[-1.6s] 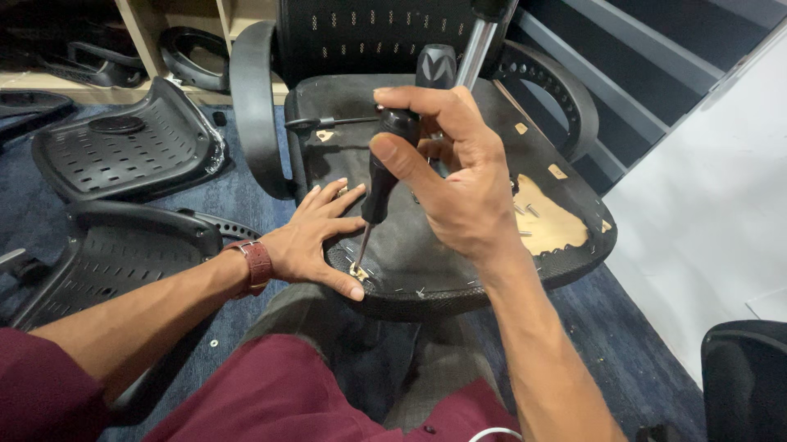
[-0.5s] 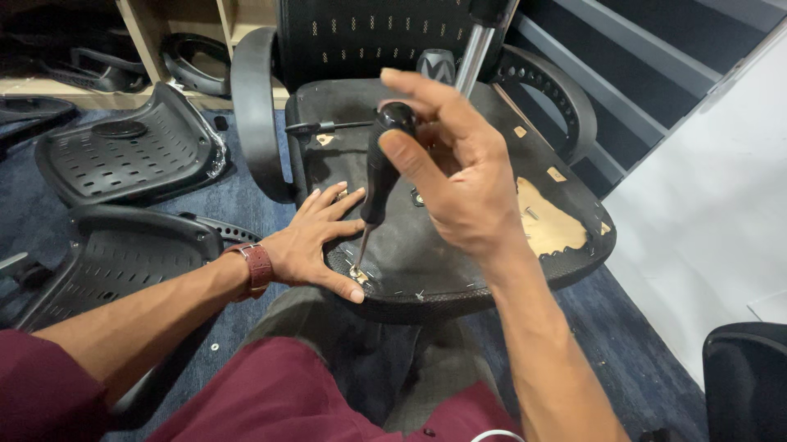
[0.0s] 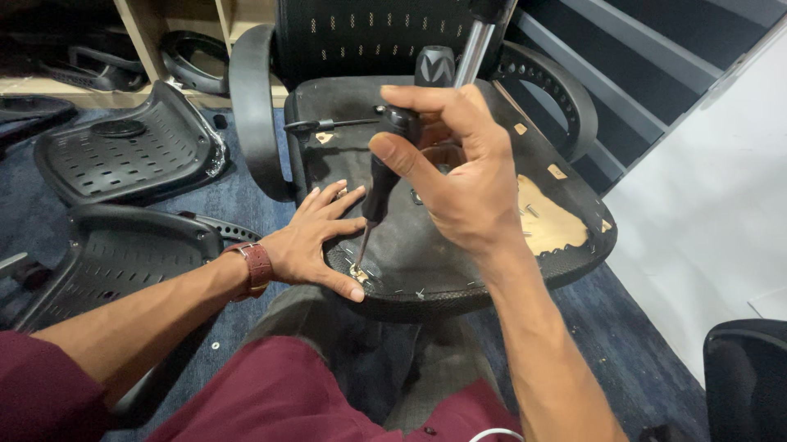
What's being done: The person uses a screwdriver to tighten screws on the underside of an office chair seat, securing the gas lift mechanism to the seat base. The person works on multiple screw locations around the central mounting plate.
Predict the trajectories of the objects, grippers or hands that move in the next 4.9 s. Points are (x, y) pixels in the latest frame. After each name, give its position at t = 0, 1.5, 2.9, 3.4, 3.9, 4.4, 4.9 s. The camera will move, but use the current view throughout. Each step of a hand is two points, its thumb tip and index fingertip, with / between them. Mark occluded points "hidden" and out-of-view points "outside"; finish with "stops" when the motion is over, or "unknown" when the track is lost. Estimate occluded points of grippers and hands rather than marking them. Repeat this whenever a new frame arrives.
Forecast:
right hand: (378, 148)/(388, 98) (392, 139)/(374, 97) (372, 138)/(395, 99) (380, 124)/(395, 101) (387, 125)/(389, 88) (370, 123)/(370, 71) (371, 132)/(395, 97)

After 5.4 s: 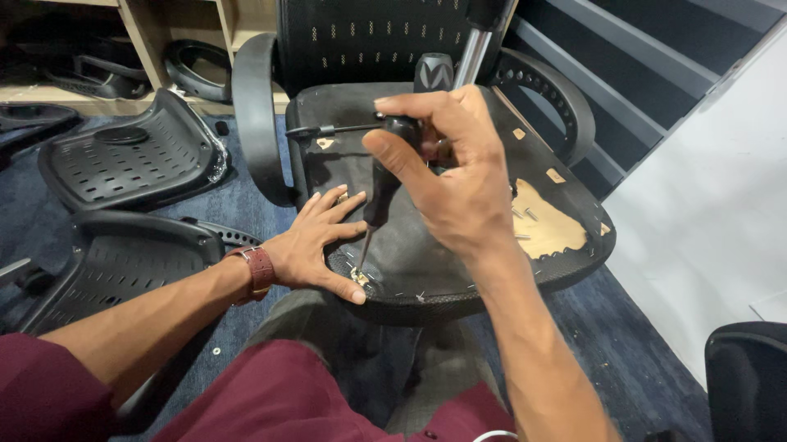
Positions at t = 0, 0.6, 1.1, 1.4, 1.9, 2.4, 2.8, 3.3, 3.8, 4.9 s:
right hand: (375, 145)/(378, 105) (359, 169)/(363, 111) (361, 189)/(381, 126) (331, 166)/(394, 110) (361, 179)/(351, 110) (338, 175)/(399, 132) (363, 171)/(370, 126) (362, 191)/(349, 122) (335, 174)/(352, 123) (336, 186)/(359, 152)

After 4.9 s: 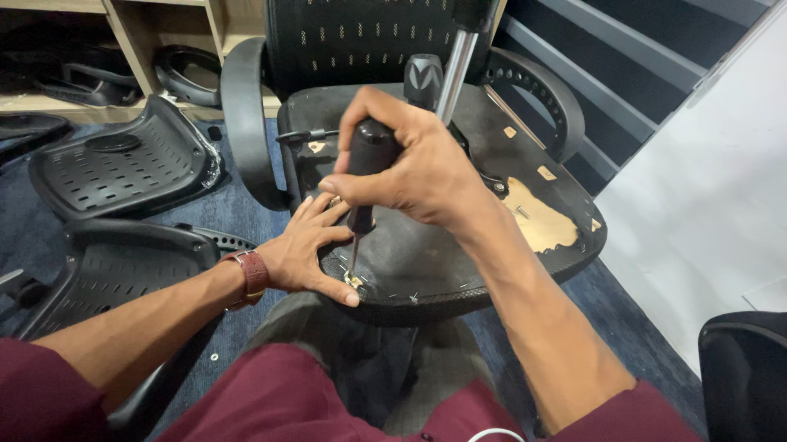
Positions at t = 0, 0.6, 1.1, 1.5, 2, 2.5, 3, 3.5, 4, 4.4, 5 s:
black-handled screwdriver: (365, 194) (365, 202) (394, 195) (430, 211) (422, 232) (422, 234) (412, 236) (407, 233) (484, 205) (523, 195) (493, 208)
bunch of small metal screws: (519, 217) (519, 217) (519, 217) (519, 217) (519, 217) (519, 217) (519, 217) (519, 217) (506, 224) (500, 226) (482, 236)
left hand: (350, 307)/(350, 236) (349, 306)/(354, 237) (352, 302)/(363, 227) (360, 288)/(371, 226) (363, 287)/(369, 227) (362, 281)/(369, 228) (346, 219)/(356, 208) (334, 197)/(336, 196) (341, 200)/(342, 187) (366, 205)/(345, 192) (322, 199)/(340, 174)
right hand: (327, 188)/(349, 154) (320, 173)/(362, 147) (367, 150)/(407, 140) (422, 169)/(473, 146) (425, 207)/(452, 192) (423, 208)/(452, 195) (415, 210)/(448, 197) (408, 207)/(440, 196) (499, 173)/(532, 156) (508, 204)/(529, 193) (477, 213)/(504, 202)

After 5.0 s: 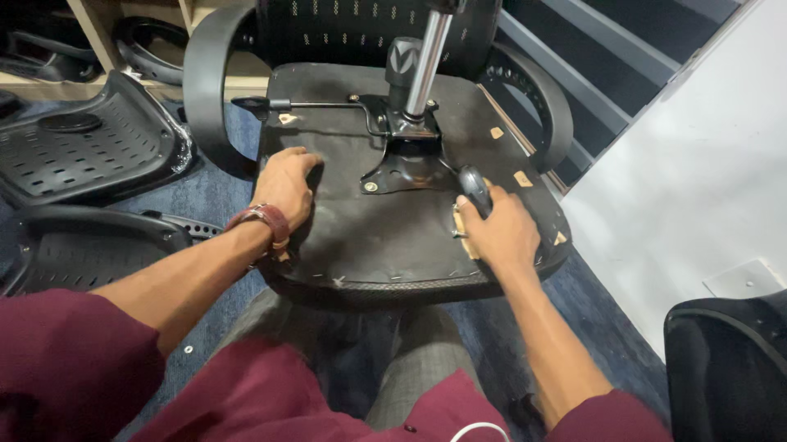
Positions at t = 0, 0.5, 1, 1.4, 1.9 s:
black-handled screwdriver: (476, 196) (425, 200) (356, 186) (392, 177) (461, 188)
bunch of small metal screws: (462, 227) (435, 226) (406, 224) (380, 222) hidden
left hand: (299, 185)/(318, 159) (298, 171)/(319, 164) (305, 178)/(323, 175) (361, 205)/(366, 182) (397, 235)/(394, 223)
right hand: (460, 202)/(487, 190) (410, 212)/(434, 192) (344, 199)/(362, 177) (376, 184)/(393, 176) (449, 201)/(467, 188)

